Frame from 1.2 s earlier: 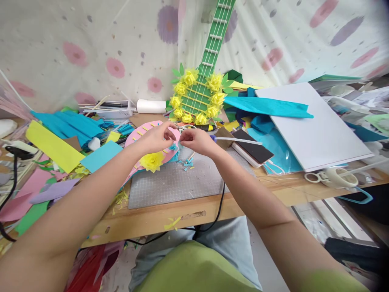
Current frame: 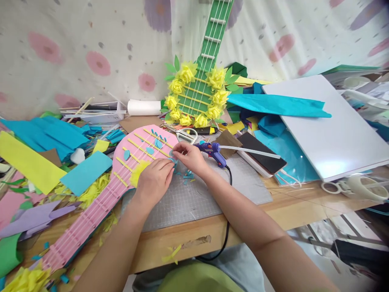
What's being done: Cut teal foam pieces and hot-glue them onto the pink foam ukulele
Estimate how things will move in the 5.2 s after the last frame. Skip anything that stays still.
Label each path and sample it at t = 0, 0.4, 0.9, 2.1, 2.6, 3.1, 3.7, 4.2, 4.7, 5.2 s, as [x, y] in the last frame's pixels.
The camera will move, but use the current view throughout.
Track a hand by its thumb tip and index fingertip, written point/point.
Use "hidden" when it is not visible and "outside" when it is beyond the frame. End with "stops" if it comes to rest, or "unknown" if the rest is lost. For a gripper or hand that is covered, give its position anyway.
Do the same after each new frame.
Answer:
left hand: [173, 169]/[178, 166] [172, 170]/[177, 166] [170, 169]/[175, 165] [166, 151]/[169, 146] [164, 149]/[167, 146] [165, 149]/[167, 145] [163, 148]/[165, 143] [141, 143]/[142, 137] [147, 156]/[141, 155] [147, 153]/[141, 157]
right hand: [173, 153]/[173, 153] [172, 155]/[172, 155] [171, 155]/[170, 154] [176, 149]/[175, 152] [175, 149]/[174, 152] [176, 150]/[175, 152] [177, 149]/[176, 151] [192, 163]/[194, 163] [217, 161]/[227, 159] [202, 157]/[205, 152]

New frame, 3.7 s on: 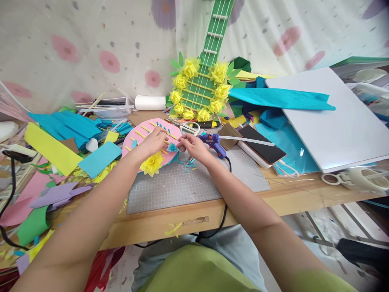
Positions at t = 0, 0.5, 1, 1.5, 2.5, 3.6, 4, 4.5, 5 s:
small teal foam petal: [154, 143] [154, 143] [154, 143] [153, 142] [151, 142] [152, 140] [152, 137] [154, 133] [152, 137]
left hand: [167, 137]/[168, 133] [147, 132]/[148, 127] [153, 145]/[147, 145] [153, 143]/[147, 147] [151, 140]/[148, 144] [150, 141]/[154, 141] [149, 139]/[150, 135] [153, 136]/[150, 132] [158, 140]/[151, 138]
right hand: [179, 139]/[178, 141] [193, 151]/[195, 151] [217, 151]/[227, 150] [203, 147]/[207, 144] [204, 145]/[209, 146] stops

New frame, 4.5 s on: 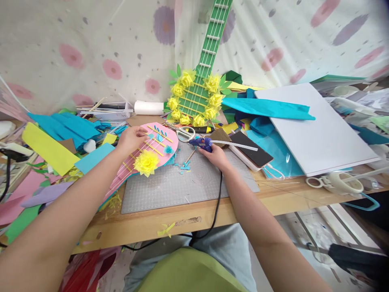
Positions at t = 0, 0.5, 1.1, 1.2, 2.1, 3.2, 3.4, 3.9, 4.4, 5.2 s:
purple hot glue gun: [202, 144] [203, 144] [203, 143] [203, 144] [200, 141] [189, 144] [189, 144] [190, 143] [206, 138] [203, 146]
small teal foam petal: [151, 136] [150, 140] [152, 144] [152, 144] [158, 141] [159, 142] [160, 142] [163, 143] [164, 144] [160, 144]
left hand: [151, 138]/[148, 134] [155, 142]/[148, 140] [151, 144]/[150, 139] [150, 145]/[148, 139] [162, 146]/[156, 138] [163, 148]/[159, 139] [163, 148]/[160, 139] [165, 149]/[162, 139] [168, 149]/[163, 141] [166, 145]/[160, 137]
right hand: [199, 149]/[202, 150] [199, 149]/[203, 150] [199, 149]/[203, 151] [199, 149]/[203, 150] [192, 146]/[199, 150] [184, 150]/[184, 148] [184, 150]/[185, 148] [184, 149]/[185, 148] [199, 142]/[201, 145] [201, 160]/[210, 161]

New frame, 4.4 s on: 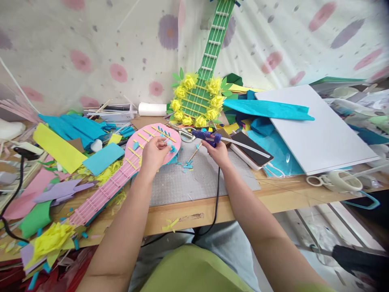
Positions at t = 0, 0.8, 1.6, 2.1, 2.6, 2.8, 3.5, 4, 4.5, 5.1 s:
purple hot glue gun: [208, 137] [205, 145] stops
small teal foam petal: [168, 143] [165, 142] [176, 137] [177, 151] [173, 145] [175, 151] [174, 150] stops
left hand: [172, 147]/[167, 140] [170, 144]/[164, 136] [175, 141]/[168, 130] [178, 154]/[179, 144] [173, 148]/[177, 146] [173, 148]/[177, 146] [173, 148]/[177, 147] [174, 154]/[177, 141] [173, 150]/[179, 137] [168, 148]/[176, 128]
right hand: [201, 141]/[203, 144] [203, 158]/[212, 159] [176, 139]/[180, 139] [189, 152]/[192, 151] [180, 155]/[184, 153] [177, 155]/[181, 153] [173, 153]/[178, 152] [179, 149]/[180, 149] stops

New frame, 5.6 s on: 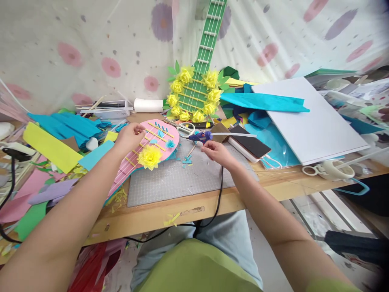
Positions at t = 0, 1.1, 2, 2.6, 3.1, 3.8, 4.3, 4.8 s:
small teal foam petal: [153, 142] [152, 135] [159, 134] [156, 138] stops
left hand: [146, 134]/[145, 131] [151, 138]/[148, 140] [155, 137]/[152, 139] [158, 140]/[148, 132] [155, 140]/[150, 134] [155, 139]/[149, 133] [157, 135]/[150, 132] unknown
right hand: [199, 148]/[204, 152] [199, 141]/[203, 138] [199, 142]/[204, 142] [200, 142]/[204, 141] [200, 142]/[204, 142] [200, 142]/[204, 141] [199, 143]/[205, 140] [201, 146]/[207, 140]

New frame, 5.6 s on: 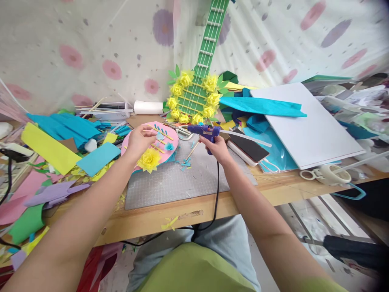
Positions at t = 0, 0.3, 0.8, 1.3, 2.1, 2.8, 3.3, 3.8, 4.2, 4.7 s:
purple hot glue gun: [205, 131] [188, 136] [185, 136] [185, 133] [200, 141] stops
small teal foam petal: [159, 135] [161, 136] [161, 138] [160, 137] [159, 137] [160, 137] [160, 138] [159, 134] [156, 135] [175, 136]
left hand: [158, 139]/[155, 130] [162, 140]/[157, 132] [162, 140]/[157, 133] [163, 140]/[157, 134] [155, 139]/[156, 132] [157, 140]/[155, 133] [158, 141]/[154, 132] [157, 139]/[157, 132] [155, 138]/[155, 133] [173, 145]/[174, 128]
right hand: [198, 138]/[200, 142] [182, 141]/[186, 143] [181, 142]/[185, 142] [181, 139]/[184, 139] [196, 146]/[200, 146] [189, 155]/[197, 153] [163, 143]/[165, 131] [166, 135]/[159, 130] [182, 142]/[181, 140] [181, 145]/[182, 144]

